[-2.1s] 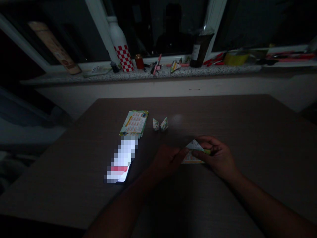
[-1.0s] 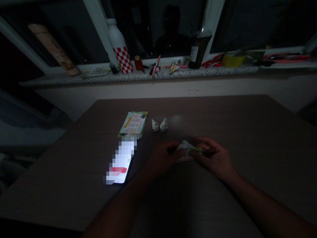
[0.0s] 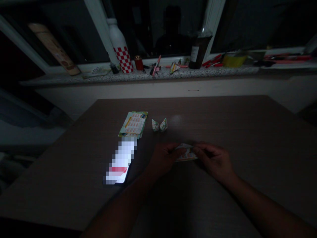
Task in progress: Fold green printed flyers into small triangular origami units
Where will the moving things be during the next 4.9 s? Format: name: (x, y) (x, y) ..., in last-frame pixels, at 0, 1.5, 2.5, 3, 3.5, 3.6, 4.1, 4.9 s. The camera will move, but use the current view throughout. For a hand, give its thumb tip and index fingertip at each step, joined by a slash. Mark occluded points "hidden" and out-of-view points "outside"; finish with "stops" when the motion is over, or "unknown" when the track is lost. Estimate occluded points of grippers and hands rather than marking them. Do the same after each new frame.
folded green printed flyer: (186, 153) (191, 162) (190, 156) (187, 160) (186, 159) (186, 158) (186, 156) (186, 154)
left hand: (186, 150)/(188, 151) (191, 158)/(188, 141) (181, 160)/(180, 157) (181, 171)/(180, 159) (181, 168)/(180, 162) (181, 166)/(179, 164) (180, 157)/(179, 159) (181, 157)/(179, 157)
right hand: (194, 149)/(191, 152) (193, 157)/(188, 148) (192, 150)/(189, 141) (198, 168)/(192, 160) (197, 167)/(190, 162) (197, 166)/(190, 162) (194, 158)/(193, 160) (193, 159)/(191, 158)

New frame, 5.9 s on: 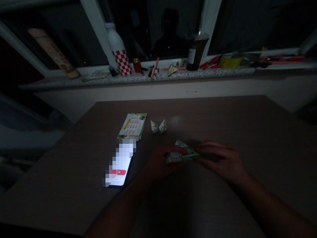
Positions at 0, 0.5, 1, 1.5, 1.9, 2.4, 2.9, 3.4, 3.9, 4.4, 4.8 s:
folded green printed flyer: (184, 151) (185, 150) (184, 148) (183, 148) (188, 145) (190, 143) (189, 142) (188, 144) (185, 147) (189, 142) (185, 147)
left hand: (185, 162)/(186, 153) (187, 163)/(186, 160) (185, 157)/(184, 156) (187, 156)/(177, 144) (187, 155)/(176, 140) (179, 151)/(177, 149) (180, 147)/(174, 151) (185, 152)/(178, 144) (189, 155)/(183, 148) (180, 150)/(177, 138) (187, 155)/(183, 141)
right hand: (198, 160)/(195, 154) (196, 160)/(195, 159) (195, 157)/(196, 158) (195, 156)/(196, 156) (199, 152)/(202, 152) (201, 150)/(204, 150) (199, 148)/(203, 148) (198, 149)/(202, 149) (196, 151)/(199, 152) (200, 148)/(203, 147) (196, 152)/(201, 149)

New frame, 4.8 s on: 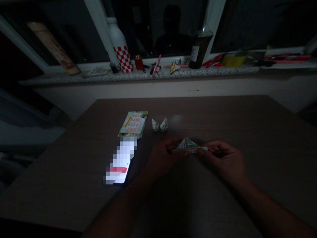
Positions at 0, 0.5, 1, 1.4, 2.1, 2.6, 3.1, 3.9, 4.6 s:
folded green printed flyer: (187, 146) (187, 146) (185, 150) (184, 149) (183, 152) (184, 153) (185, 154) (184, 153) (190, 161)
left hand: (189, 154)/(185, 140) (189, 153)/(185, 140) (191, 156)/(188, 155) (190, 153)/(187, 157) (192, 157)/(189, 160) (195, 160)/(191, 164) (196, 162)/(194, 163) (194, 161)/(191, 163) (186, 159)/(188, 156)
right hand: (198, 151)/(203, 148) (197, 152)/(197, 139) (197, 154)/(197, 140) (198, 155)/(195, 151) (197, 156)/(194, 158) (198, 157)/(203, 170) (198, 158)/(202, 172) (197, 159)/(201, 169) (195, 167)/(197, 172)

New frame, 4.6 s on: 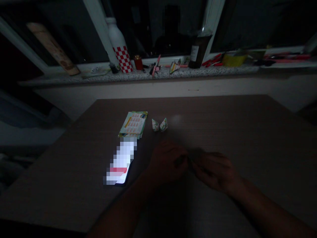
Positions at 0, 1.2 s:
folded green printed flyer: (190, 161) (184, 149)
left hand: (186, 159)/(188, 156) (193, 159)/(189, 149)
right hand: (195, 167)/(197, 172) (198, 154)/(198, 162)

